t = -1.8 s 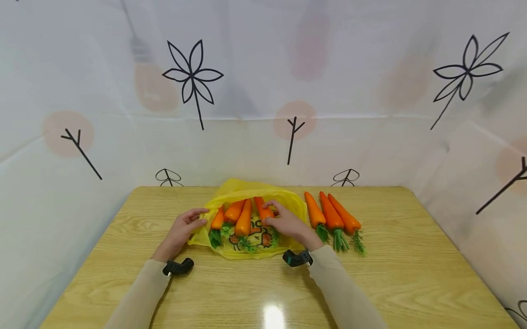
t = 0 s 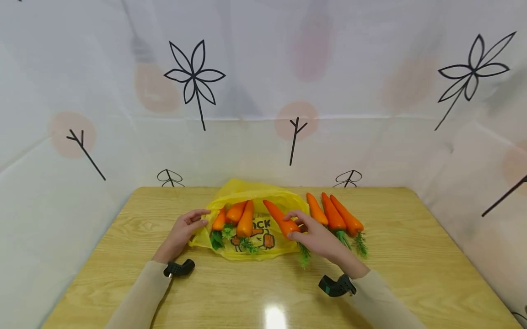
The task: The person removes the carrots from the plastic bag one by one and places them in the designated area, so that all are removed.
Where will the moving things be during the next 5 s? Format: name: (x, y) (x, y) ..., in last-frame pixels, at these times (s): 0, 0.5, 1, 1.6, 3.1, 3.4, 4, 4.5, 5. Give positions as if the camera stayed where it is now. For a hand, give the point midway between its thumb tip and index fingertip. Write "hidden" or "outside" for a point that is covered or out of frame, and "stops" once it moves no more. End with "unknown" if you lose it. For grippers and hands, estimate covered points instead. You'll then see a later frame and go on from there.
orange carrot with green leaves: (283, 221) (298, 224) (320, 225) (349, 230) (371, 221) (367, 217) (362, 215) stops
right hand: (293, 228) (309, 232) (333, 234) (361, 235) (382, 227) (379, 224) (375, 221) (382, 217) (376, 210)

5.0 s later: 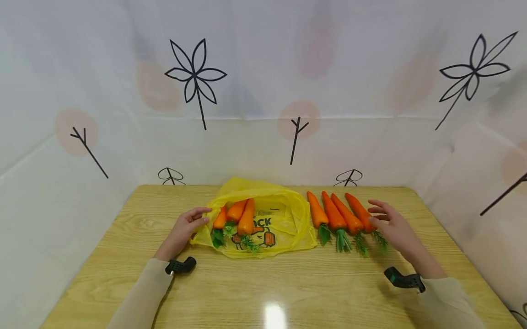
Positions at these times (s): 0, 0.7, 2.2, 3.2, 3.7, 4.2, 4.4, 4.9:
light orange carrot with green leaves: (246, 218) (246, 218) (246, 218) (249, 218) (253, 217) (256, 216) stops
right hand: (376, 209) (327, 220) (253, 219) (251, 225) (258, 217) (256, 224) (258, 224) (262, 218)

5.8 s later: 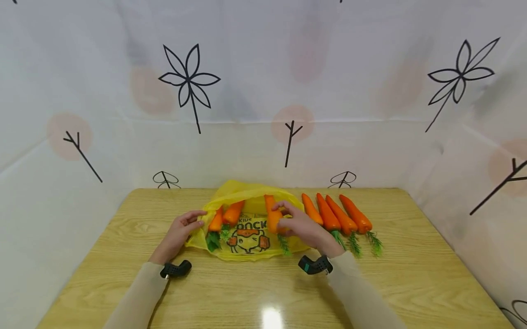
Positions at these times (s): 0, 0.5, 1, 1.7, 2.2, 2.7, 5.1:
light orange carrot with green leaves: (273, 216) (297, 220) (333, 223) (387, 211) (380, 217) (375, 217) (371, 216)
right hand: (281, 219) (309, 227) (347, 230) (400, 215) (391, 220) (385, 220) (380, 209)

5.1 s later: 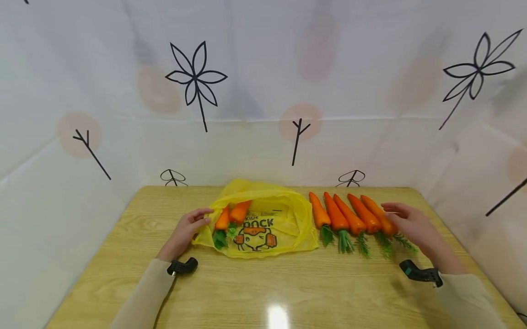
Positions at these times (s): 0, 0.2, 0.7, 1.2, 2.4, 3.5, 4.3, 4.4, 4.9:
orange carrot with green leaves: (240, 212) (240, 212) (240, 212) (240, 212) (240, 213) (244, 215) (256, 218) (260, 218) (284, 219)
right hand: (390, 209) (383, 211) (349, 221) (306, 228) (247, 215) (245, 223) (262, 224) (266, 225) (291, 225)

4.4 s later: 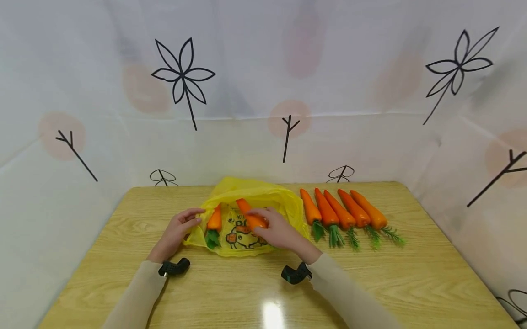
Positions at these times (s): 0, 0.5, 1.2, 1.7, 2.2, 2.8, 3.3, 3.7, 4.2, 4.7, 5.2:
orange carrot with green leaves: (252, 216) (276, 215) (317, 212) (367, 201) (392, 202) (386, 210) stops
right hand: (258, 222) (283, 222) (327, 218) (379, 206) (404, 204) (402, 212) (404, 214) (404, 214) (402, 214) (406, 213) (390, 206)

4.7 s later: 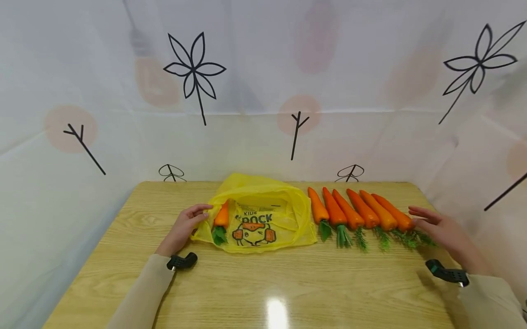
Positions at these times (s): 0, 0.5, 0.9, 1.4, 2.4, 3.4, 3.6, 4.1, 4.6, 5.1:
orange carrot with broad dark green leaves: (222, 216) (222, 216) (222, 216) (222, 216) (222, 216) (223, 218) (222, 218) (227, 216) (232, 214) (240, 213)
right hand: (418, 215) (401, 208) (367, 213) (317, 218) (253, 217) (226, 222) (225, 222) (228, 223) (234, 216) (244, 218)

